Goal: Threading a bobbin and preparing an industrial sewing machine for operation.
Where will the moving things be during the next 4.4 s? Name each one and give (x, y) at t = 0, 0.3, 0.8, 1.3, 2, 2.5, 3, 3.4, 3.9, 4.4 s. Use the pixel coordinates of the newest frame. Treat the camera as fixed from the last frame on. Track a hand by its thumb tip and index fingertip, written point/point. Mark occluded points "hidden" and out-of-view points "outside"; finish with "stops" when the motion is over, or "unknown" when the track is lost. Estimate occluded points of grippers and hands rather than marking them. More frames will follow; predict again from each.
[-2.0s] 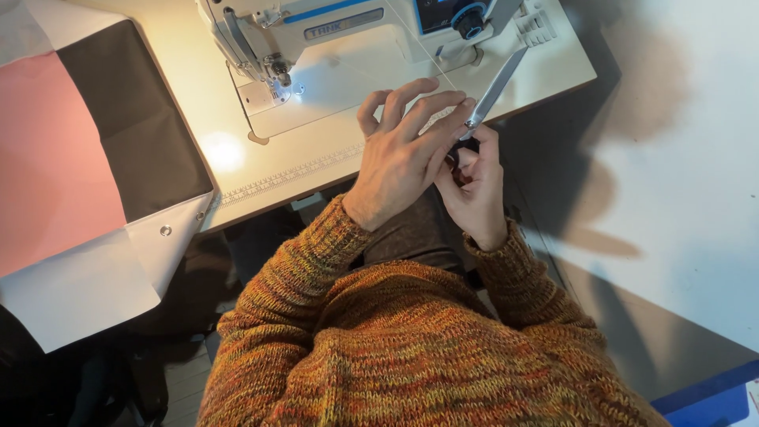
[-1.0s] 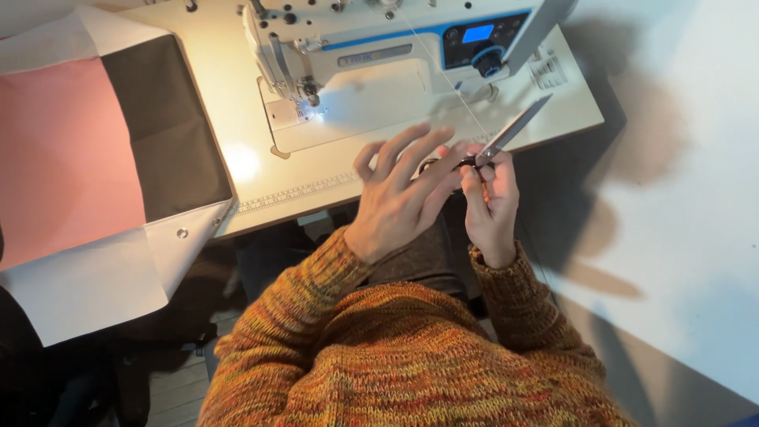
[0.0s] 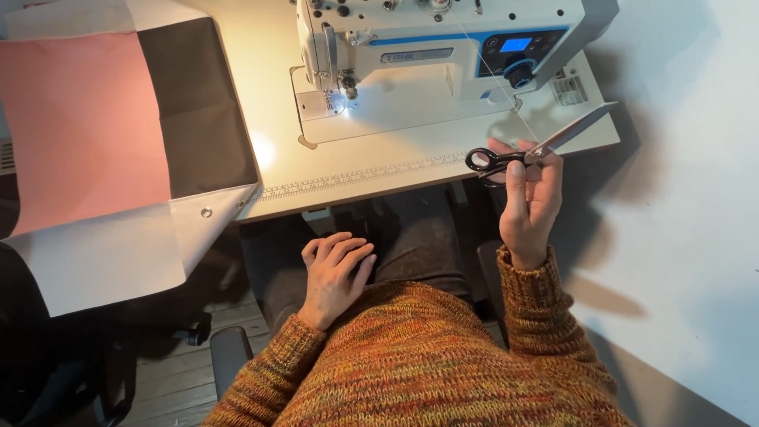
black-handled metal scissors: (536, 153) (543, 158) (544, 161) (549, 162) stops
left hand: (370, 257)/(368, 246) (370, 257)/(367, 247) (370, 257)/(367, 248) (369, 256)/(367, 246) (358, 235)/(352, 215) (360, 217)/(344, 181) (357, 216)/(346, 180) unknown
right hand: (516, 165)/(520, 144) (521, 167)/(526, 149) (523, 170)/(530, 152) (528, 170)/(534, 152) (531, 171)/(537, 152) stops

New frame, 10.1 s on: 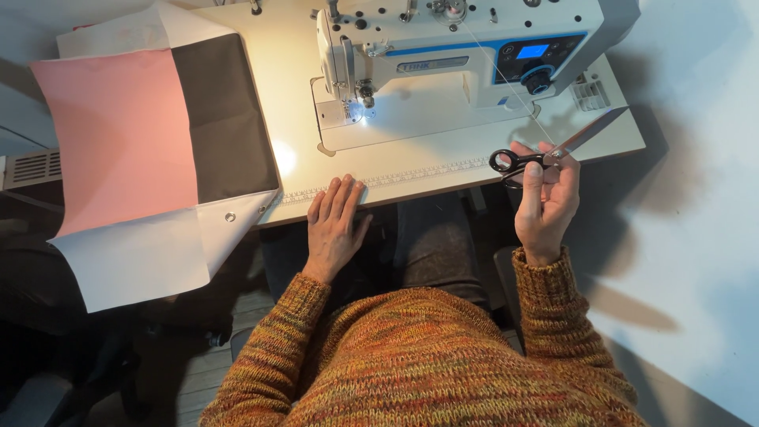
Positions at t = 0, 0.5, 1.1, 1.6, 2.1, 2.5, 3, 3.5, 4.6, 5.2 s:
black-handled metal scissors: (554, 157) (564, 153) (544, 150) (554, 146) (565, 150) (573, 153) (570, 160) (574, 159) (565, 141) (572, 138)
right hand: (533, 164)/(541, 145) (537, 159)/(549, 144) (525, 160)/(536, 145) (539, 163)/(545, 144) (539, 157)/(552, 138) (551, 159)/(561, 140) (548, 167)/(558, 150) (551, 168)/(562, 151) (546, 148)/(556, 129) (552, 149)/(565, 133)

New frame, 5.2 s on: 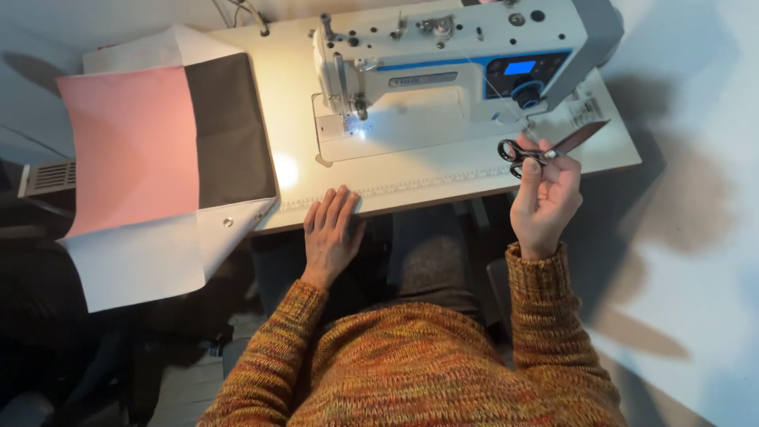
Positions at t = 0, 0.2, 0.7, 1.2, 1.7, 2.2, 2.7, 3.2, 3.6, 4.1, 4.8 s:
black-handled metal scissors: (549, 154) (550, 156) (554, 164) (549, 164) (567, 170) (573, 174) (583, 177) (586, 180) (591, 181) (583, 169) (575, 165)
right hand: (530, 164)/(543, 150) (531, 165)/(543, 151) (533, 169)/(547, 156) (534, 168)/(549, 164) (551, 171)/(568, 168) (557, 175)/(578, 177) (565, 179)/(585, 182) (571, 179)/(588, 184) (573, 181)/(592, 186) (564, 174)/(583, 177) (558, 167)/(574, 176)

